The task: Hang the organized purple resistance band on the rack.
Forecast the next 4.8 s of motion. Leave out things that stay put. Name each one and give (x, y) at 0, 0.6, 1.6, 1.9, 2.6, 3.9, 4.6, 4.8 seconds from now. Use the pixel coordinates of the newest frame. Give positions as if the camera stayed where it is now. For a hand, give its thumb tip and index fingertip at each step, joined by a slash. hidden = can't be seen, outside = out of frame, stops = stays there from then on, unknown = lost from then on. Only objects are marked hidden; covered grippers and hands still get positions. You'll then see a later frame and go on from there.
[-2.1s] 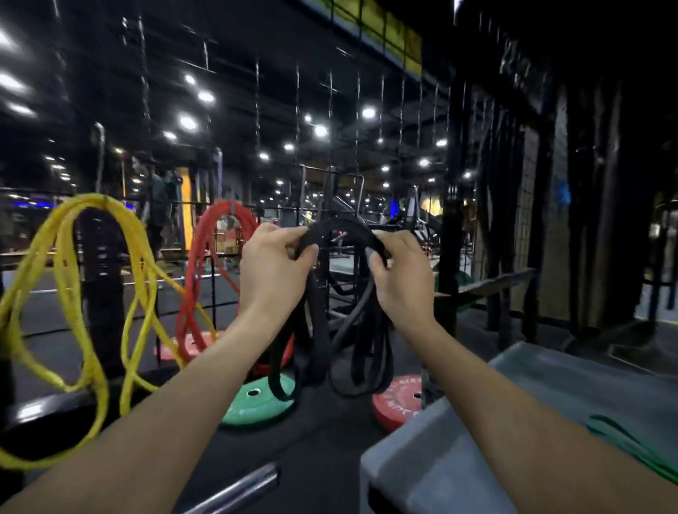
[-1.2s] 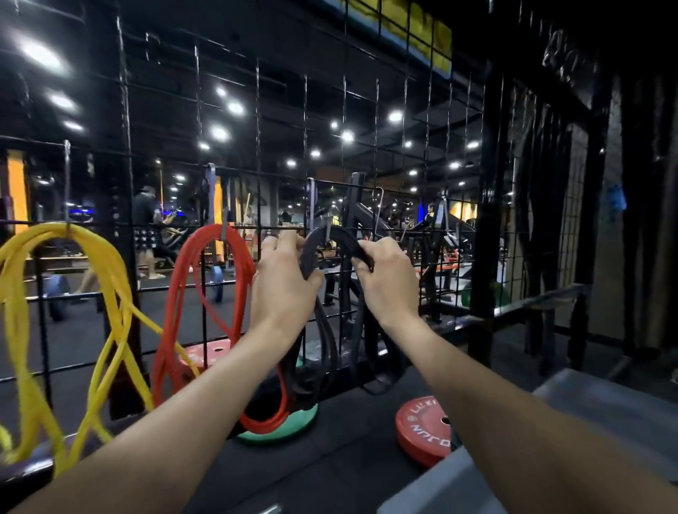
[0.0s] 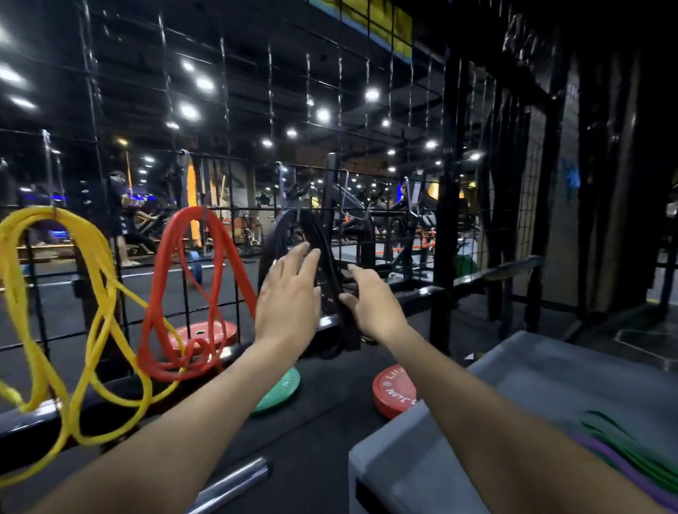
purple resistance band: (630, 469) (630, 469) outside outside outside outside outside outside
left hand: (314, 282)/(311, 239) (539, 418)/(540, 394) (624, 500)/(620, 469) (620, 466)/(617, 458) (598, 465)/(585, 462) outside outside outside
right hand: (343, 290)/(349, 261) (577, 425)/(577, 405) outside outside outside outside outside outside

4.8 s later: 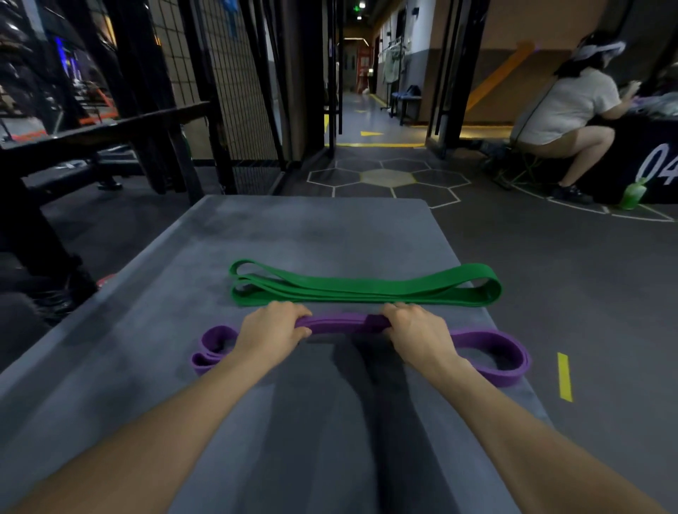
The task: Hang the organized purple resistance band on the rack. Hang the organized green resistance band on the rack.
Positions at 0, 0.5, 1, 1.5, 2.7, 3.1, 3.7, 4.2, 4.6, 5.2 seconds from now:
purple resistance band: (355, 331) (147, 320) outside outside outside outside outside outside outside hidden
left hand: (312, 322)/(313, 304) (54, 238)/(45, 231) unknown
right hand: (384, 321)/(384, 311) (192, 244)/(210, 227) outside unknown

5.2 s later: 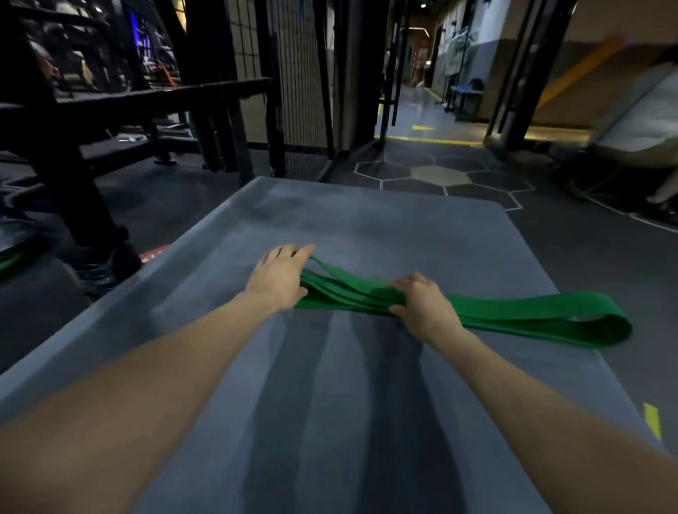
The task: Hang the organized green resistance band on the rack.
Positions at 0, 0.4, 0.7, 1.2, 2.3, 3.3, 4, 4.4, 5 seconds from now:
green resistance band: (456, 309) (449, 312) (449, 311) (450, 310) (515, 295) (574, 314) (574, 280) hidden hidden
left hand: (305, 286)/(307, 240) (299, 303)/(300, 280) (292, 279)/(293, 277) (298, 288)/(281, 291) (432, 328)/(399, 279) (464, 306)/(453, 298) (473, 189)/(446, 162) (224, 96)/(206, 81) outside
right hand: (393, 307)/(392, 285) (406, 313)/(394, 294) (405, 314)/(395, 296) (405, 313)/(393, 294) (484, 254)/(486, 255) (498, 303)/(501, 264) (502, 204)/(496, 170) outside outside

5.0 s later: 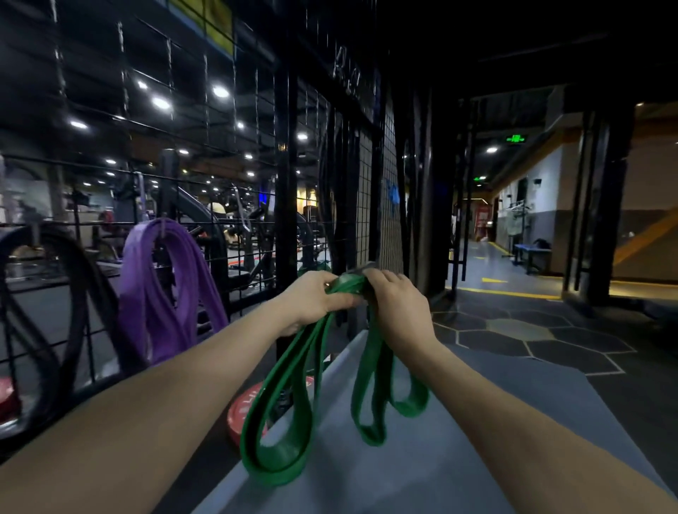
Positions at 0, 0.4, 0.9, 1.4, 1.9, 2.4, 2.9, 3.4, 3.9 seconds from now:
green resistance band: (334, 366) (342, 335) (295, 296) (260, 264) (259, 274) (256, 275) (257, 279) stops
left hand: (361, 300)/(354, 300) (331, 295)/(303, 269) (266, 242)/(258, 237) (232, 208)/(230, 199) (250, 216)/(244, 209) (250, 212)/(245, 209) (243, 226)/(239, 214) (247, 229)/(237, 214) (256, 269)/(243, 222)
right hand: (372, 290)/(367, 272) (351, 265)/(345, 262) (294, 235)/(297, 225) (275, 210)/(267, 206) (264, 228)/(274, 220) (256, 220)/(257, 229) (245, 223)/(248, 224) (259, 237)/(271, 220) (268, 273)/(270, 263)

